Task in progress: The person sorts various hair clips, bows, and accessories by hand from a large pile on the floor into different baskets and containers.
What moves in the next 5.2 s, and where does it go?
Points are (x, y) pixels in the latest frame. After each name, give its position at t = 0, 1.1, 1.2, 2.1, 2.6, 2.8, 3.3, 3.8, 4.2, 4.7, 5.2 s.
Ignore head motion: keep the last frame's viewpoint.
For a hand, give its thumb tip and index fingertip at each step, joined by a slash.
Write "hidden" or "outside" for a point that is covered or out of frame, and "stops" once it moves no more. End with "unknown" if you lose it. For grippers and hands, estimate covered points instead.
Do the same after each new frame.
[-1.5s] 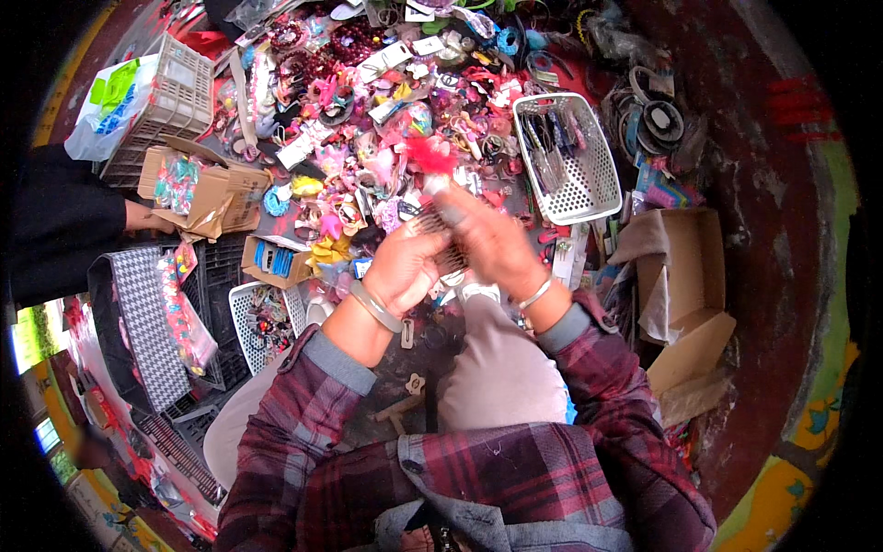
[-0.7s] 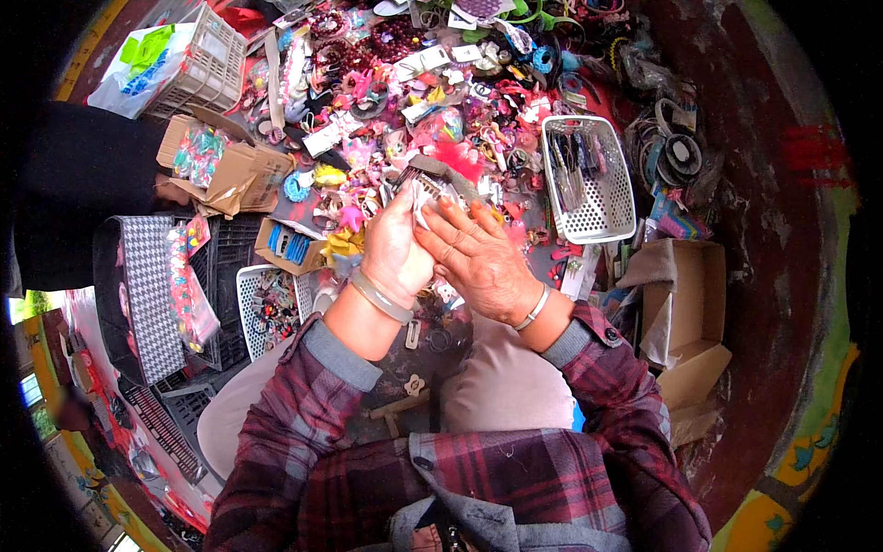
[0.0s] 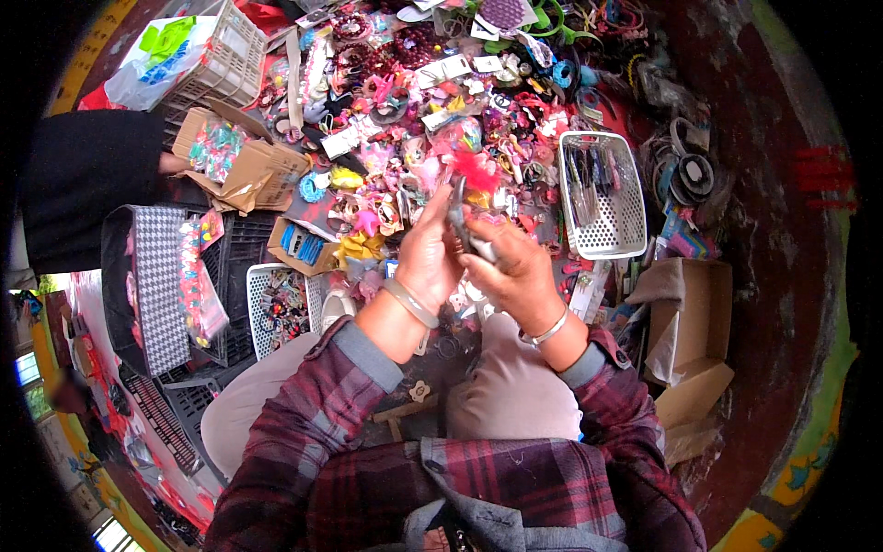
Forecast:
grey wiping cloth: (476, 246) (542, 216) (548, 221) (511, 309) (591, 255) hidden hidden hidden hidden (511, 303) hidden
dark hair comb: (457, 214) (454, 224) (458, 227) (514, 256) (596, 211) (618, 207) (598, 196) (585, 198) stops
thin metal hair comb: hidden hidden hidden hidden hidden (464, 238) (457, 248) (456, 260) (457, 257) (497, 248) (621, 207)
left hand: (447, 202)/(460, 187) (445, 205)/(480, 200) (448, 204)/(481, 202) (512, 246)/(504, 219) (485, 236)/(485, 218) (466, 247)/(467, 235) (463, 256)/(462, 241) (467, 270)/(469, 249) (465, 239)/(471, 235) (486, 212)/(500, 212) (442, 236)/(462, 242)
right hand: (473, 259)/(475, 226) (548, 217)/(539, 198) (562, 221)/(556, 200) (513, 270)/(508, 272) (596, 232)/(592, 229) (618, 222)/(620, 220) (605, 210)/(605, 212) (594, 208)/(595, 212) (595, 213)/(593, 212) (502, 261)/(496, 258) (624, 212)/(624, 212)

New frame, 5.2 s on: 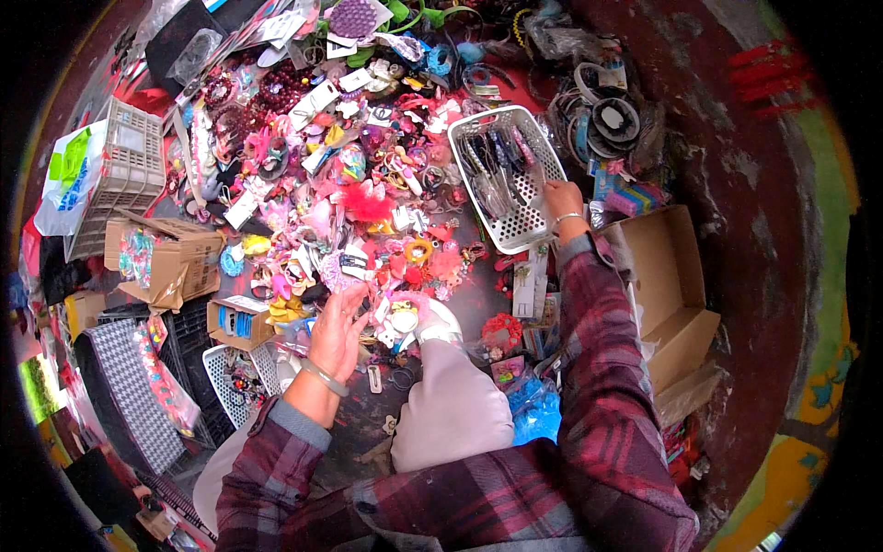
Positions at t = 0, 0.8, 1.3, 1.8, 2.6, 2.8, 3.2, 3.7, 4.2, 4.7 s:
thin metal hair comb: (539, 179) (504, 184) (509, 189) stops
red scrunchie: (501, 333) (501, 333) (501, 333) (501, 333) (501, 333) (501, 333) (501, 333) (479, 325) (473, 330) (473, 330)
long white hair clip card: hidden hidden hidden (537, 258) (537, 258) (530, 259) (500, 294) (406, 279) stops
clear plastic wrapper: hidden hidden hidden hidden hidden hidden hidden hidden (512, 369) (528, 330)
left hand: (334, 290)/(361, 286) (344, 300)/(364, 297) (334, 306)/(353, 304) (329, 338)/(346, 335) (326, 346)/(342, 343) (327, 344)/(343, 342) (337, 344)/(351, 342) (334, 350)/(349, 347) stops
right hand: (544, 184)/(545, 183) (515, 194)/(515, 183) (538, 203)/(533, 201) (529, 300)/(548, 296) (525, 279)/(542, 274) (519, 277)/(536, 275) (489, 302)/(489, 296) (487, 313)/(496, 303) (529, 364)/(530, 364) (527, 344)/(517, 348)

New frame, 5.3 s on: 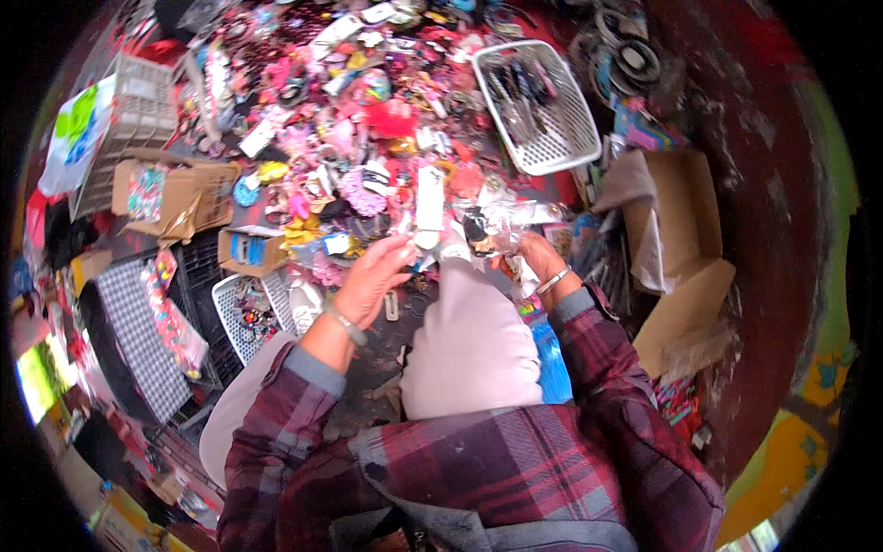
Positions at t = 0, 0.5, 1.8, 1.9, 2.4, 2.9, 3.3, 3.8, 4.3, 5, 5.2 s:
grey wiping cloth: (524, 279) (467, 263) hidden hidden hidden hidden hidden hidden hidden hidden hidden
long white hair clip card: (430, 199) (430, 199) (432, 226) (433, 236) (447, 244) stops
clear plastic wrapper: (494, 221) (395, 219) hidden hidden hidden hidden hidden hidden hidden hidden hidden
small gold hair clip: (486, 246) (390, 241) (386, 259) (386, 258) (388, 259) (387, 260) (387, 260) (389, 258) hidden hidden hidden
lilac frilly scrunchie: (363, 190) (363, 190) (363, 190) (363, 190) (363, 190) (363, 190) (363, 190) (363, 190) (348, 183) (409, 210) (401, 209)
left hand: (402, 251)/(408, 238) (374, 238)/(377, 217) (373, 264)/(382, 260) (375, 264)/(384, 261) (383, 268)/(390, 265) (382, 270)/(390, 269) (386, 274)/(395, 271) (380, 269)/(388, 263) (396, 261)/(388, 237) (377, 266)/(382, 259) (381, 267)/(387, 263)
right hand: (504, 238)/(494, 252) (425, 227)/(421, 213) (460, 204)/(453, 192) (472, 216)/(466, 206) (483, 176)/(483, 155) (469, 178)/(469, 175) (497, 192)/(489, 189) (533, 270)/(539, 268) (370, 202)/(359, 178) (478, 233)/(472, 232) (478, 205)/(473, 199)

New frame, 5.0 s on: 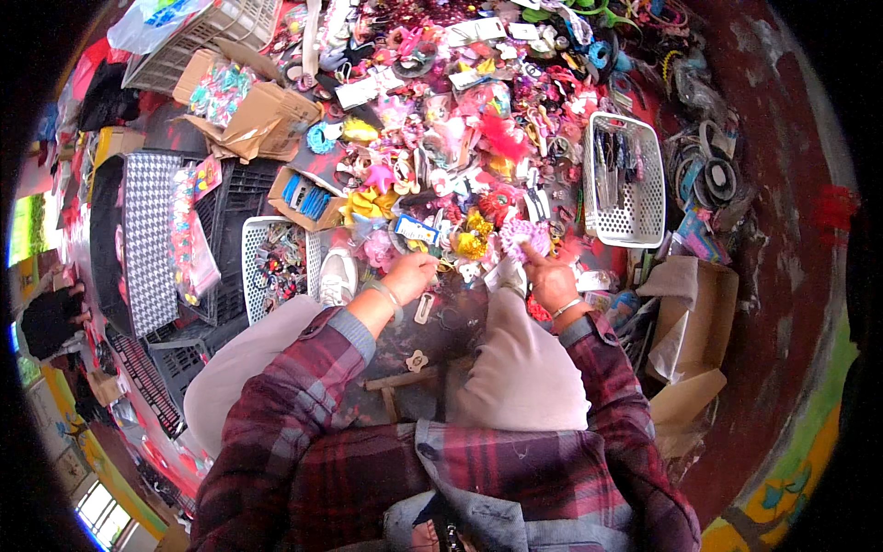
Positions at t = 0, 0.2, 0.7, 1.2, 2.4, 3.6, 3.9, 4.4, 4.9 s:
grey wiping cloth: hidden hidden hidden hidden hidden hidden (564, 247) (603, 265) (446, 415)
left hand: (432, 267)/(438, 262) (435, 269)/(441, 268) (412, 261)/(416, 262) (421, 223)/(421, 220) (388, 215)/(389, 211) (398, 235)/(404, 232) (400, 231)/(408, 227) (283, 303)/(308, 281) (325, 466)/(321, 449)
right hand: (536, 274)/(530, 270) (545, 248)/(543, 241) (552, 219)/(555, 220) (483, 257)/(474, 246) (501, 194)/(490, 181) (541, 174)/(545, 153) (562, 201)/(542, 184) (617, 184)/(611, 136) (397, 366)/(386, 357)

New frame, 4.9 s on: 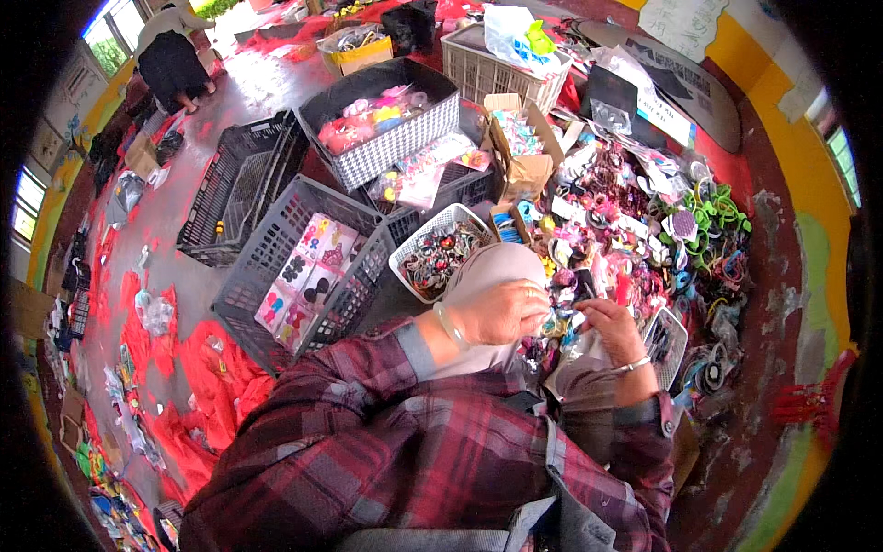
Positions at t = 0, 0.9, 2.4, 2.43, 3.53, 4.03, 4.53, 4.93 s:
grey wiping cloth: (579, 362) (601, 327) (600, 355) (603, 358) (626, 505) hidden hidden hidden
left hand: (543, 321)/(548, 311) (447, 297)/(458, 308) (551, 331)/(559, 325) (551, 332)/(560, 325) (552, 338)/(559, 335) (535, 318)/(544, 323) (468, 301)/(473, 303) (464, 298)/(467, 309)
right hand: (588, 311)/(579, 308) (615, 297)/(612, 285) (642, 360)/(632, 349) (648, 366)/(639, 354) (598, 517)/(599, 521) (656, 371)/(658, 364) (571, 360)/(580, 364) (573, 366)/(581, 371)

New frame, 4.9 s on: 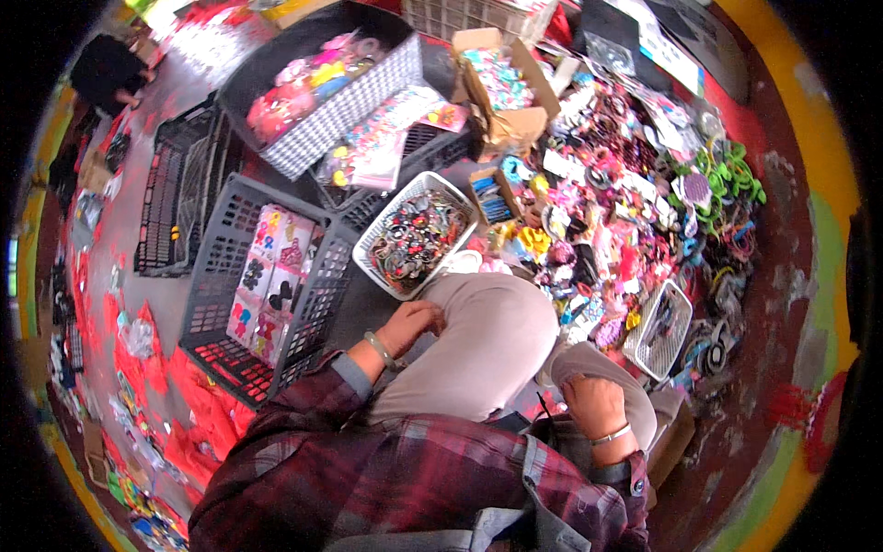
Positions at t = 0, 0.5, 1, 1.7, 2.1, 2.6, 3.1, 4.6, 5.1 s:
stack of clear zip bags: (379, 160) (379, 160) (379, 160) (378, 167) (392, 161) (392, 196) (432, 227) (508, 359) (518, 353)
left hand: (436, 313)/(441, 325) (425, 298)/(421, 315) (419, 293)/(426, 301) (369, 178)/(369, 184) (394, 178)/(394, 177) (387, 215)/(386, 208) (395, 250)/(406, 223) (402, 337)/(408, 325) (361, 314)/(363, 307)
right hand: (567, 389)/(575, 391) (580, 393)/(584, 386) (569, 392)/(572, 383) (556, 394)/(563, 387) (557, 394)/(563, 385) (558, 393)/(560, 384) (605, 333)/(601, 311) (570, 352)/(562, 337) (575, 350)/(572, 346)

